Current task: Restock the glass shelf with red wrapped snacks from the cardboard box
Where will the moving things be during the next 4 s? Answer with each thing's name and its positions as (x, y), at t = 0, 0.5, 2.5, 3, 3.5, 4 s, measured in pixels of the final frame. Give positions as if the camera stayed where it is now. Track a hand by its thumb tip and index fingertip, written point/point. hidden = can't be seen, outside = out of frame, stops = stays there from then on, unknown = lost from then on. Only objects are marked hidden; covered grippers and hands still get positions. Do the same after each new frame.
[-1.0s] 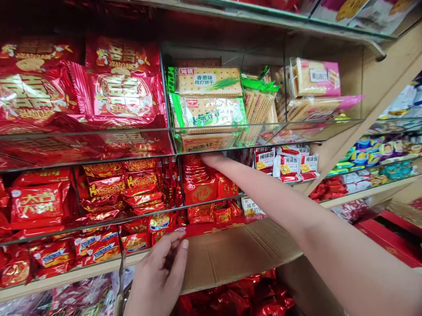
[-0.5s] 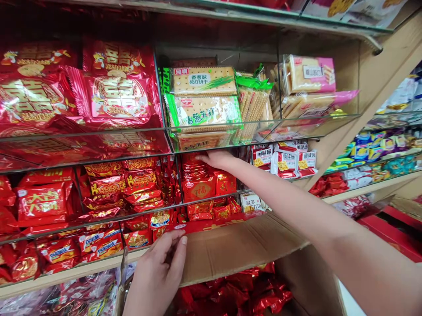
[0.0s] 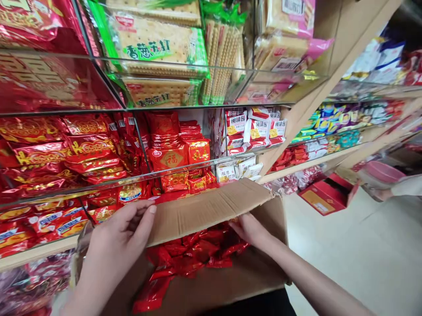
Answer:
open cardboard box: (188, 250) (190, 264) (192, 228) (195, 239) (190, 263) (191, 270)
left hand: (155, 211)/(154, 212) (167, 265)/(170, 249) (150, 214)/(149, 200) (152, 215)/(150, 203) (157, 213)/(156, 200) (194, 273)/(197, 251)
right hand: (233, 223)/(227, 218) (239, 224)/(239, 229) (164, 129)/(165, 123) (172, 130)/(176, 122) (222, 241)/(215, 235) (231, 256)/(228, 257)

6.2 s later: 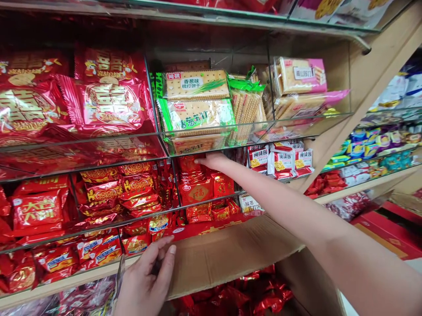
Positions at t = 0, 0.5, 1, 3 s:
open cardboard box: (231, 276) (227, 297) (226, 308) (227, 273)
left hand: (175, 252)/(172, 242) (182, 250)/(178, 243) outside/(199, 299) (183, 251)/(181, 242)
right hand: (194, 161)/(197, 153) outside (259, 302)/(255, 302) (197, 168)/(199, 158)

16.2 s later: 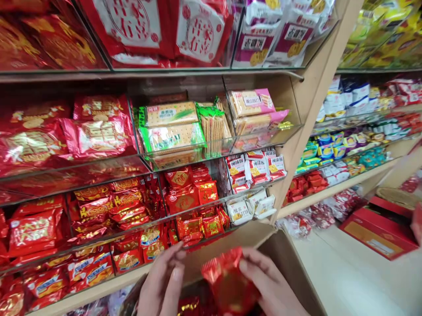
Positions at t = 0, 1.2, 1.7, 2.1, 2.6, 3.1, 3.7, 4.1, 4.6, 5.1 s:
red snack packet with gold emblem: (230, 284) (217, 224) hidden hidden hidden hidden hidden hidden hidden hidden
red snack packet with gold emblem: hidden hidden hidden hidden hidden hidden outside (231, 315) (205, 188) hidden
open cardboard box: (228, 285) (224, 300) (216, 290) (214, 288) (213, 287) outside (221, 306) (221, 306) (221, 306) (211, 287)
left hand: (176, 269)/(181, 248) (174, 264)/(172, 243) (168, 267)/(171, 250) (169, 270)/(174, 259) (169, 273)/(173, 263) (176, 271)/(176, 260) (225, 315)/(230, 292) (206, 289)/(212, 309) (159, 261)/(156, 245) (164, 266)/(164, 251)
right hand: (239, 263)/(232, 261) (222, 225)/(224, 218) (189, 182)/(193, 174) (184, 188)/(186, 178) (195, 243)/(194, 247) unknown

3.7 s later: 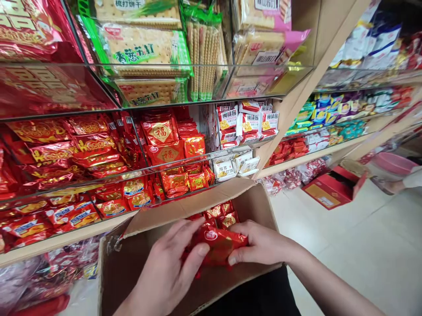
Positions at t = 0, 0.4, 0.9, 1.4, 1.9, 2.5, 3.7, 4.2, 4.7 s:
red snack packet with gold emblem: (219, 247) (203, 243) (185, 135) hidden hidden hidden hidden hidden hidden
red snack packet with gold emblem: hidden hidden hidden hidden hidden hidden (206, 231) (188, 222) (181, 215)
open cardboard box: (191, 253) (191, 253) (191, 253) (185, 224) (184, 238) (183, 251) (196, 240) stops
left hand: (197, 243)/(205, 227) (181, 225)/(186, 240) (131, 205)/(128, 192) (139, 210)/(139, 198) (140, 212)/(141, 202) (143, 211)/(146, 201) (194, 221)/(191, 204) (177, 228)/(163, 205) (168, 226)/(159, 199)
right hand: (229, 262)/(230, 255) (217, 220)/(215, 236) (188, 141)/(188, 133) unknown

